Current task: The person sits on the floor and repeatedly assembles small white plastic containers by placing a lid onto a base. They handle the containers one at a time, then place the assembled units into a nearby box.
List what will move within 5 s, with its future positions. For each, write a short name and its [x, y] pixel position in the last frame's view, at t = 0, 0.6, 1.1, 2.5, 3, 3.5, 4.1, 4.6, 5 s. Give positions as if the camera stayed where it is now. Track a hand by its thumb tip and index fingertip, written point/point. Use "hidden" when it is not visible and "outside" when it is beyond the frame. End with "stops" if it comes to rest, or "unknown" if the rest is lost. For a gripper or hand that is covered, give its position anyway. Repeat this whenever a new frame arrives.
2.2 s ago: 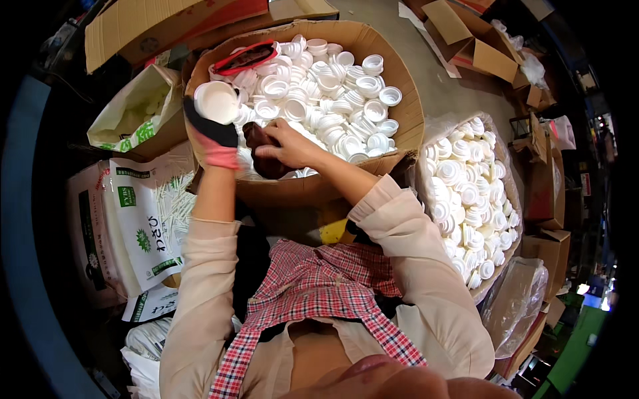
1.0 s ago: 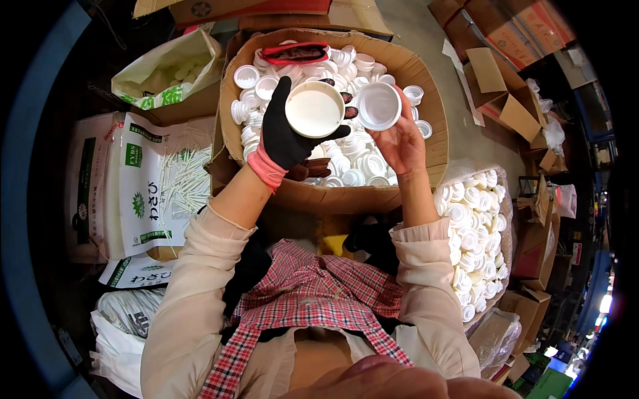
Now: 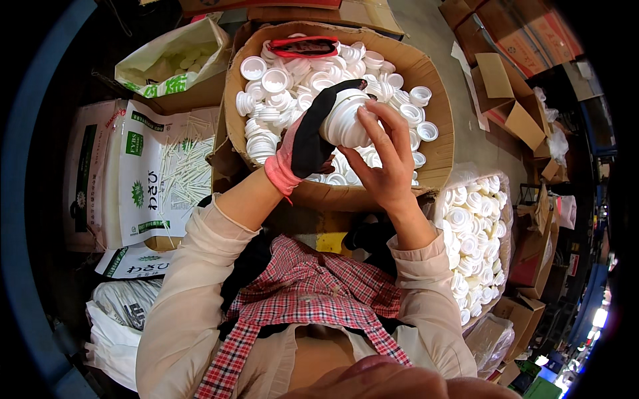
cream round container base: [341, 113] [351, 121] [473, 185] hidden hidden hidden hidden hidden hidden
white stepped plastic lid: [352, 123] [358, 129] [476, 189] hidden hidden hidden hidden hidden hidden
cream round container base: hidden hidden hidden hidden [319, 100] [269, 94] [305, 110] [313, 108] [321, 110]
white stepped plastic lid: hidden hidden hidden hidden hidden hidden [350, 112] [363, 123] [355, 124]
left hand: [352, 130]/[357, 89] [348, 132]/[352, 102] [337, 108]/[353, 97] [307, 97]/[308, 90] [256, 75]/[285, 83] [239, 66]/[293, 64] [277, 78]/[325, 86] [294, 81]/[339, 84] [338, 131]/[329, 99]
right hand: [349, 145]/[359, 111] [363, 142]/[371, 109] [473, 196]/[487, 189] [348, 138]/[338, 124] [331, 83]/[334, 84] [348, 111]/[354, 112] [362, 131]/[372, 128] [384, 118]/[363, 109] [352, 149]/[370, 107]

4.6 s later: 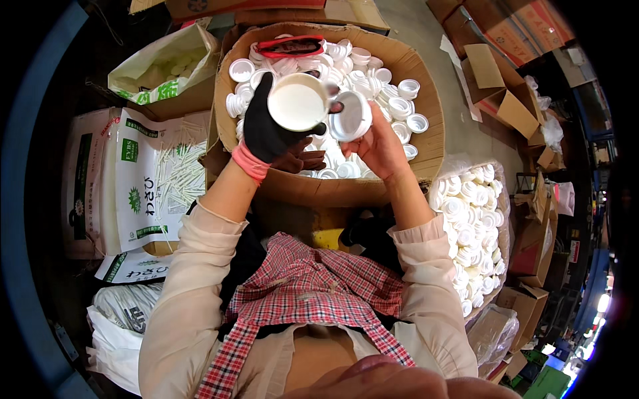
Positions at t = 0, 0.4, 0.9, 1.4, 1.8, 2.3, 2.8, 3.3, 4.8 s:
cream round container base: [298, 103] [307, 105] [317, 111] [318, 114] [328, 120] [476, 219] [493, 248] hidden hidden
white stepped plastic lid: [349, 116] [341, 116] [330, 124] [327, 123] [337, 125] [477, 222] [494, 249] hidden hidden
left hand: [278, 78]/[322, 78] [325, 125]/[314, 94] [308, 114]/[329, 86] [331, 129]/[329, 90] [317, 134]/[323, 109] [335, 159]/[345, 142] [317, 179]/[333, 158] [318, 174]/[329, 155] [281, 142]/[277, 129]
right hand: [370, 110]/[349, 103] [339, 141]/[354, 99] [320, 146]/[349, 105] [323, 151]/[348, 103] [337, 153]/[348, 106] [475, 224]/[483, 222] [498, 244]/[500, 253] [496, 242]/[501, 245] [332, 216]/[336, 202]

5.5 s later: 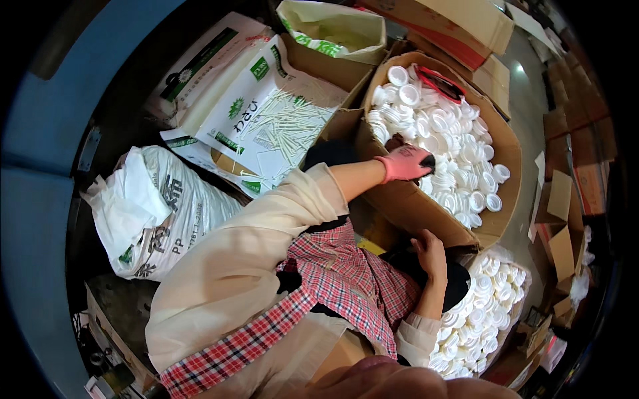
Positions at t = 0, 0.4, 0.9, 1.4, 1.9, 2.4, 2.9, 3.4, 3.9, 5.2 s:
red zip pouch: [439, 84] [439, 84] [439, 84] [439, 84] [439, 84] [428, 90] [433, 103] [390, 43] [416, 49] [413, 46]
left hand: [430, 171]/[427, 162] [437, 189]/[435, 179] [418, 203]/[420, 189] [415, 201]/[419, 187] [432, 154]/[427, 141] [438, 132]/[436, 114] [422, 97]/[419, 90] [376, 51]/[366, 42] [399, 56]/[393, 46] [395, 53]/[388, 42]
right hand: [414, 241]/[419, 234] [407, 239]/[412, 232] [404, 237]/[410, 230] [409, 240]/[414, 230] [454, 129]/[463, 109] [439, 98]/[435, 94] [447, 90]/[437, 89] [392, 89]/[393, 89] [455, 104]/[463, 102] [403, 124]/[411, 119]

